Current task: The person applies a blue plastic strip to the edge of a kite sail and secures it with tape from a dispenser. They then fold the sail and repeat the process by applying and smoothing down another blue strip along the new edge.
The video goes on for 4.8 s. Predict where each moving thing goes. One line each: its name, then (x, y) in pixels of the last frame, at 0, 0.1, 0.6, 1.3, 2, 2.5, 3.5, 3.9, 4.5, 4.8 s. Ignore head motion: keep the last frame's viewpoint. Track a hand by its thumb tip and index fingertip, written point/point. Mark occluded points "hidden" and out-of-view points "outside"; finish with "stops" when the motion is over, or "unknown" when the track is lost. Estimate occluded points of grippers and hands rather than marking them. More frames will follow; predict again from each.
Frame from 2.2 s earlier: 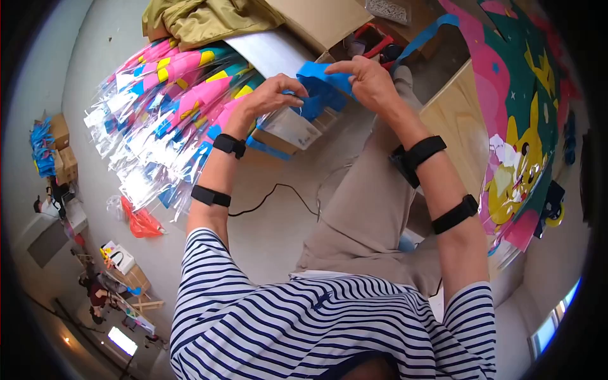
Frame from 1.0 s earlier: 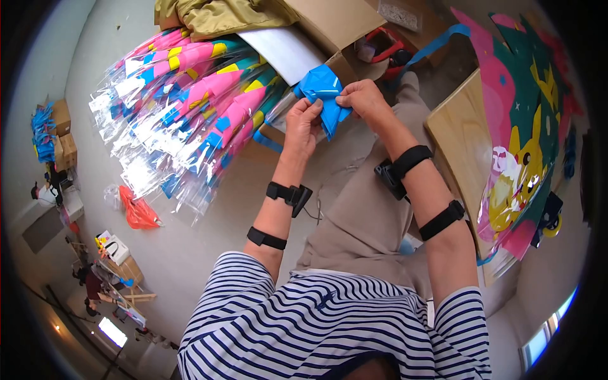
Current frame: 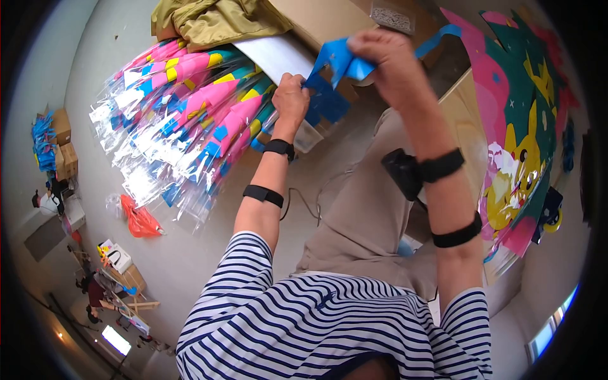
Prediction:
blue plastic strip: (334, 57) (363, 31) (544, 117) (492, 234) (548, 183) (537, 184) (545, 224) (535, 248) (533, 271) (519, 282)
blue plastic strip: (340, 57) (371, 31) (538, 110) (483, 226) (548, 177) (546, 183) (545, 201) stops
left hand: (306, 90)/(303, 82) (308, 89)/(304, 84) (314, 87)/(301, 79) (527, 134)/(528, 130) (537, 188)/(531, 182) (529, 199)/(532, 187) (547, 217)/(546, 214) (547, 242)/(544, 237) (554, 264)/(551, 249) (542, 268)/(543, 257)
right hand: (349, 41)/(345, 43) (391, 15)/(381, 12) unknown

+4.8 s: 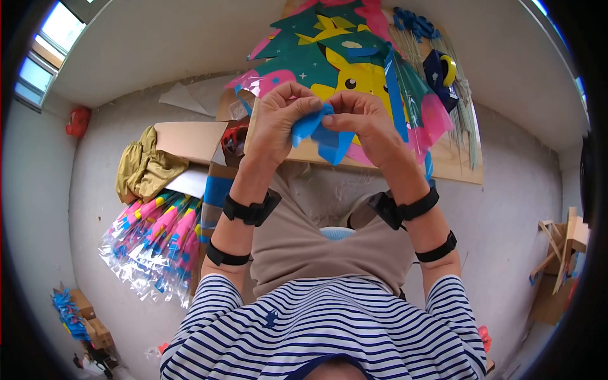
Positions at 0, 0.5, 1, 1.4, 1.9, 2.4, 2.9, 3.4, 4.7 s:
blue plastic strip: (321, 131) (323, 144) (282, 127) (276, 187) (342, 169) (354, 161) (345, 162) (344, 150) (365, 165)
left hand: (317, 98)/(313, 96) (323, 109)/(319, 107) (176, 92)/(195, 79) (203, 94)/(217, 79) (343, 109)/(344, 121) (351, 122)/(353, 129) (343, 117)/(346, 128) (343, 115)/(346, 125) (362, 183)/(369, 164)
right hand: (326, 121)/(321, 112) (328, 123)/(325, 122) (346, 166)/(346, 165) (330, 183)/(334, 162) (337, 171)/(341, 139) (359, 180)/(351, 151) (345, 178)/(345, 162) (348, 158)/(355, 144) (382, 162)/(383, 153)

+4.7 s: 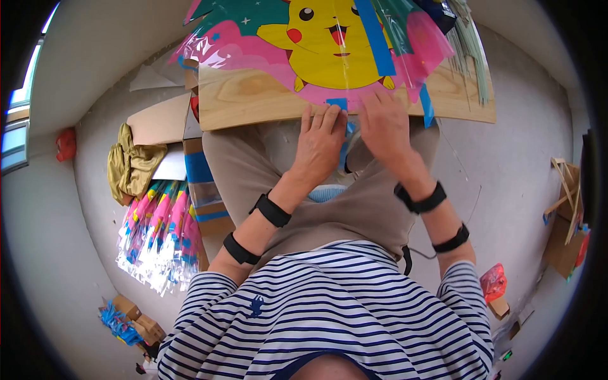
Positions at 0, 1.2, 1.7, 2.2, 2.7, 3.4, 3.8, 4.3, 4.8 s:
right hand: (360, 110)/(361, 97) (323, 52)/(324, 26) (322, 45)/(326, 19) (322, 45)/(326, 19) (322, 43)/(325, 19) (342, 94)/(344, 88) (341, 93)/(344, 88) (344, 91)/(346, 87) (350, 87)/(347, 83)

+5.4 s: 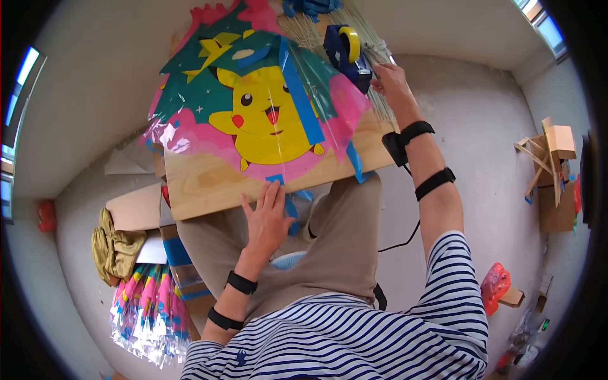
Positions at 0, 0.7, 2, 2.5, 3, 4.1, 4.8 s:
blue plastic strip: (287, 201) (288, 201) (280, 188) (273, 184) stops
right hand: (372, 62)/(373, 67) (371, 76)/(370, 81) (382, 73)/(385, 72) (268, 162)/(269, 164) (261, 168)/(264, 168) (264, 167)/(262, 166) (270, 163)/(269, 161)

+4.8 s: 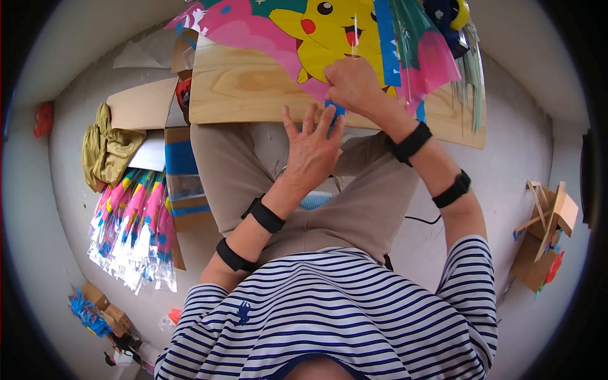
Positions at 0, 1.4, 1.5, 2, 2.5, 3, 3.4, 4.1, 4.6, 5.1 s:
blue plastic strip: (335, 110) (386, 141) (386, 143) (382, 136) (349, 115) (334, 108) stops
right hand: (336, 86)/(334, 83) (468, 60)/(461, 62) (468, 56)/(461, 59) (452, 53)/(454, 59) (414, 63)/(417, 60) (343, 88)/(343, 89) (341, 93)/(341, 94) (339, 93)/(338, 93) (340, 92)/(337, 92) (348, 93)/(340, 87)

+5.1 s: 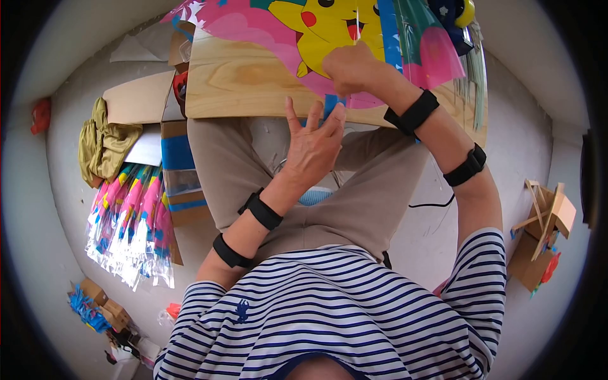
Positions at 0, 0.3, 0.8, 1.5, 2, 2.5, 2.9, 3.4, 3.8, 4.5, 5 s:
blue plastic strip: (333, 105) (337, 107) (347, 111) (381, 136) (367, 173) (367, 173) (367, 173) (367, 173) (367, 173) (367, 173) hidden
blue plastic strip: (389, 23) (389, 23) (389, 23) (389, 23) (387, 19) (358, 59) (331, 165) (360, 148) (332, 152) (348, 152) (339, 142)
left hand: (334, 143)/(341, 116) (335, 145)/(342, 115) (334, 144)/(342, 114) (337, 147)/(350, 112) (319, 117)/(320, 86) (353, 115)/(352, 105) (367, 145)/(368, 153) (349, 195)/(352, 185) (333, 133)/(336, 121) (353, 171)/(353, 168) (346, 154)/(343, 142)
right hand: (349, 88)/(341, 81) (345, 67)/(349, 57) (341, 82)/(353, 80) (409, 74)/(414, 76) (395, 70)/(403, 68) (362, 139)/(361, 135) (374, 149)/(364, 156) (369, 141)/(372, 139) (332, 188)/(348, 180) (366, 145)/(357, 140) (335, 164)/(360, 169)

